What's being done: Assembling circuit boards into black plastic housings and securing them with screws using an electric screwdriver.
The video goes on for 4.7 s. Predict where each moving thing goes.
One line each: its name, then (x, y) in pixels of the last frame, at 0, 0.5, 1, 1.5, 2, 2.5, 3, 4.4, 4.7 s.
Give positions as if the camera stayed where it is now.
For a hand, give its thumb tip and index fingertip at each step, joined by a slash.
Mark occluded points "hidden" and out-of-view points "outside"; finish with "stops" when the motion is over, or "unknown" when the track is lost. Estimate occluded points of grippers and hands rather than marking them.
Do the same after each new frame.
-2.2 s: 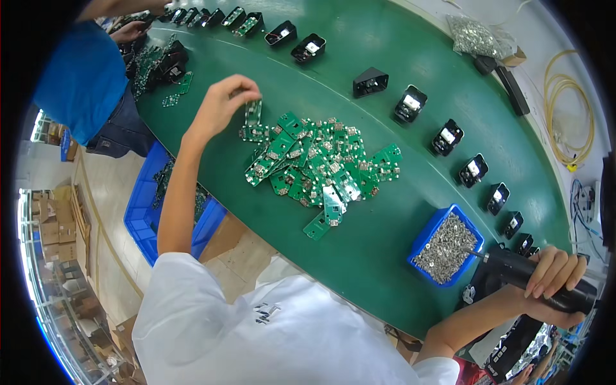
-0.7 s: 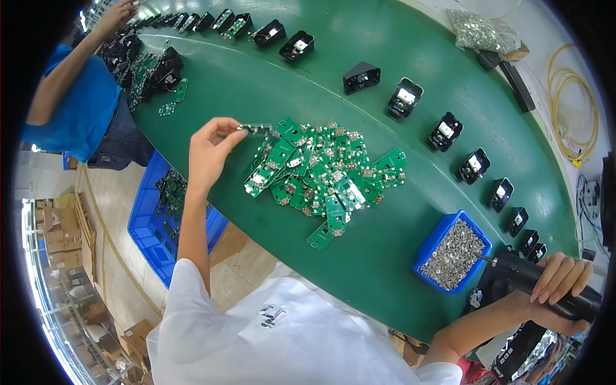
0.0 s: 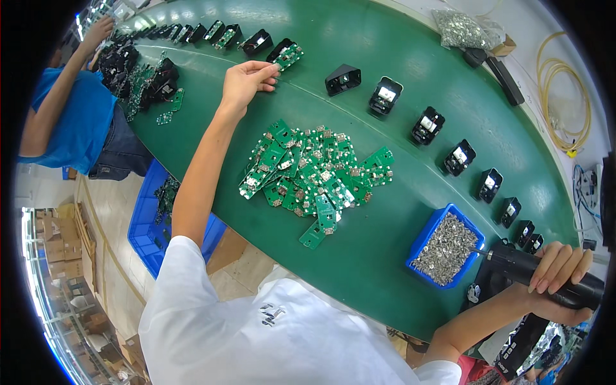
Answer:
green circuit board: (289, 56) (290, 53) (289, 48) (276, 48) stops
green circuit board: hidden hidden hidden hidden hidden hidden (279, 127) (311, 65) (311, 65)
black plastic housing: (343, 80) (343, 80) (343, 80) (343, 80) (335, 75) (317, 59) stops
left hand: (275, 67)/(275, 69) (279, 64)/(278, 67) (278, 60)/(276, 63) (261, 58)/(263, 63) (306, 69)/(301, 62) (286, 117)/(283, 108) (269, 115)/(265, 111) (286, 127)/(284, 124) (284, 128)/(285, 121)
right hand: (576, 322)/(576, 276) (575, 323)/(576, 277) (576, 324)/(576, 276) (574, 324)/(574, 273) (574, 331)/(574, 280) (571, 333)/(576, 280) stops

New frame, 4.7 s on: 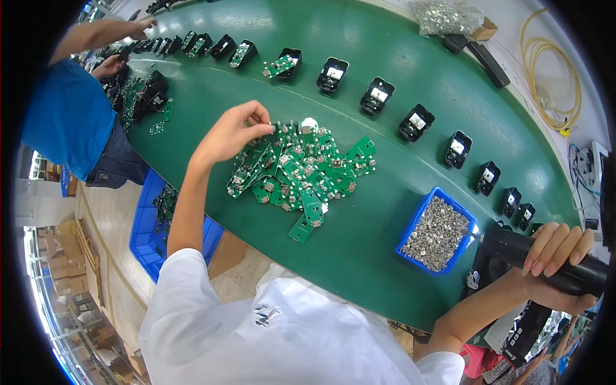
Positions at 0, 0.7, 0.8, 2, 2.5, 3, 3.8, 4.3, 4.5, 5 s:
black electric screwdriver: (543, 260) (547, 266) (547, 266) (546, 266) (546, 262) (546, 269) stops
green circuit board: (284, 128) (330, 63) (331, 65) (323, 54) (300, 61) stops
green circuit board: hidden hidden hidden hidden (312, 125) (328, 103) (354, 72) (349, 64) (350, 67) (344, 74)
left hand: (270, 127)/(271, 121) (321, 75)/(313, 74) (321, 76)/(313, 74) (316, 64)/(306, 63) (309, 109)/(303, 106) (320, 105)/(324, 100) (336, 91)/(343, 88) (337, 80)/(342, 76) (336, 80)/(342, 75) (329, 90)/(334, 83)
right hand: (576, 316)/(576, 257) (576, 326)/(577, 265) (576, 327)/(577, 265) (576, 321)/(577, 263) (576, 321)/(577, 262) (574, 328)/(578, 268) (572, 329)/(575, 268) stops

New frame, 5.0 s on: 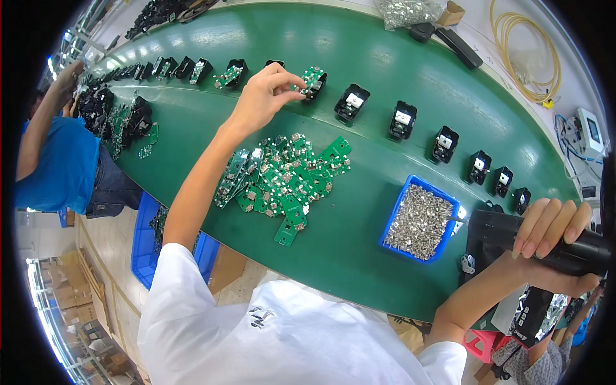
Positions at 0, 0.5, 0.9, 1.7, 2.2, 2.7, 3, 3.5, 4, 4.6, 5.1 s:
green circuit board: (310, 80) (306, 86) (302, 83) (295, 86) stops
green circuit board: hidden hidden hidden (319, 122) (339, 97) (330, 98) stops
green circuit board: hidden hidden hidden hidden hidden hidden hidden hidden (345, 154) (365, 103) (365, 95)
green circuit board: (337, 151) (337, 151) (337, 151) (337, 151) (337, 151) (337, 151) (342, 158) (358, 161) (352, 170) (355, 176) (355, 176)
left hand: (300, 97)/(304, 90) (292, 100)/(297, 94) (294, 102)/(297, 94) (311, 115)/(310, 113) (329, 103)/(320, 102) (339, 142)/(334, 132) (342, 149)/(343, 142) (338, 173)/(347, 166) (345, 160)/(353, 145) (358, 118)/(352, 114) (364, 109)/(356, 112)

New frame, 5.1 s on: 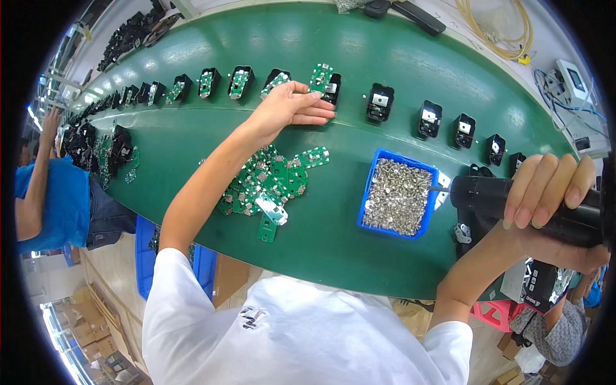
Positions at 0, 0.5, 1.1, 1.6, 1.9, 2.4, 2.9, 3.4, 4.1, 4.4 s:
black electric screwdriver: (530, 207) (529, 203) (520, 228) (506, 263) (517, 238) (416, 44) (418, 47) (395, 59) (543, 219) (524, 251)
green circuit board: (321, 80) (311, 90) stops
small silver screw: hidden hidden (412, 229) (405, 243) (402, 203) hidden hidden hidden hidden hidden
small silver screw: hidden hidden hidden hidden hidden hidden hidden hidden (415, 223) (412, 257)
left hand: (321, 93)/(316, 98) (331, 144)/(320, 144) (402, 233)/(414, 222) (402, 252)/(404, 238) (400, 217)/(397, 202) (407, 210)/(403, 211) (407, 214)/(404, 214) (416, 213)/(413, 213) (399, 233)/(402, 219) (404, 264)/(406, 253)

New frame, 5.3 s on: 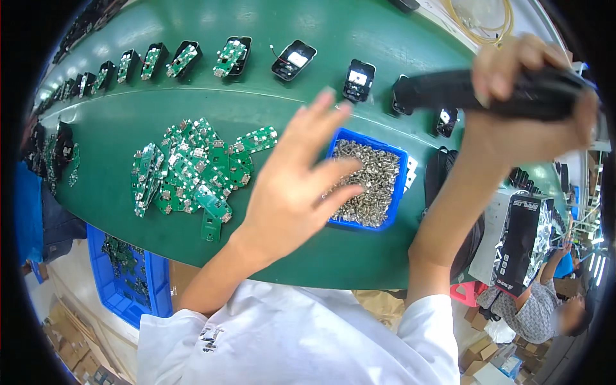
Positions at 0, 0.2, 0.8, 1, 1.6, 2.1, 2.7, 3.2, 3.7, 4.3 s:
black electric screwdriver: (501, 93) (458, 45) (429, 39) (422, 40) (516, 191) (515, 212) (525, 189) (524, 160) (528, 182) (523, 172)
small silver screw: hidden hidden hidden hidden (374, 192) (397, 213) (440, 176) (432, 138) (426, 166) (423, 160)
left hand: (358, 198)/(356, 172) (356, 200)/(357, 187) (357, 203)/(368, 196) (353, 205)/(367, 189) (362, 204)/(361, 182) (383, 235)/(383, 207) (433, 186)/(433, 153) (435, 163)/(444, 138) (423, 187)/(441, 157) (422, 173)/(444, 138)
right hand: (556, 82)/(519, 51) (507, 23)/(465, 9) (427, 9)/(405, 16) (415, 12)/(391, 18) unknown

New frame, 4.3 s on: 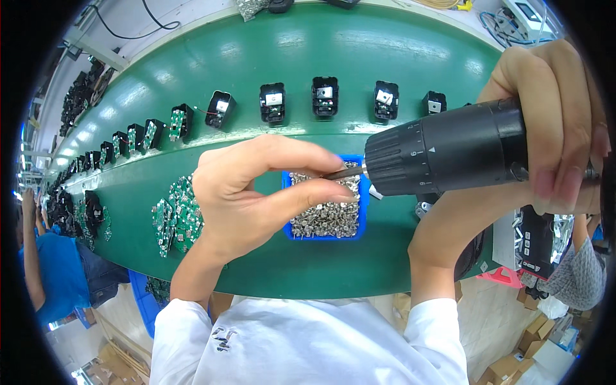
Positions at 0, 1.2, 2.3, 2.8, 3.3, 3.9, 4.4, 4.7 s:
black electric screwdriver: (476, 146) (376, 33) (336, 44) (462, 134) (480, 168) (448, 71) (416, 52) (399, 64)
small silver screw: (325, 177) (308, 93) hidden hidden hidden hidden hidden hidden
small silver screw: hidden hidden hidden (320, 179) (331, 208) (351, 97) hidden hidden
left hand: (338, 187)/(337, 147) (324, 210)/(326, 200) (329, 220)/(338, 208) (300, 197)/(304, 187) (313, 224)/(315, 213) (330, 205)/(328, 184) (333, 208)/(327, 207) (333, 207)/(326, 205)

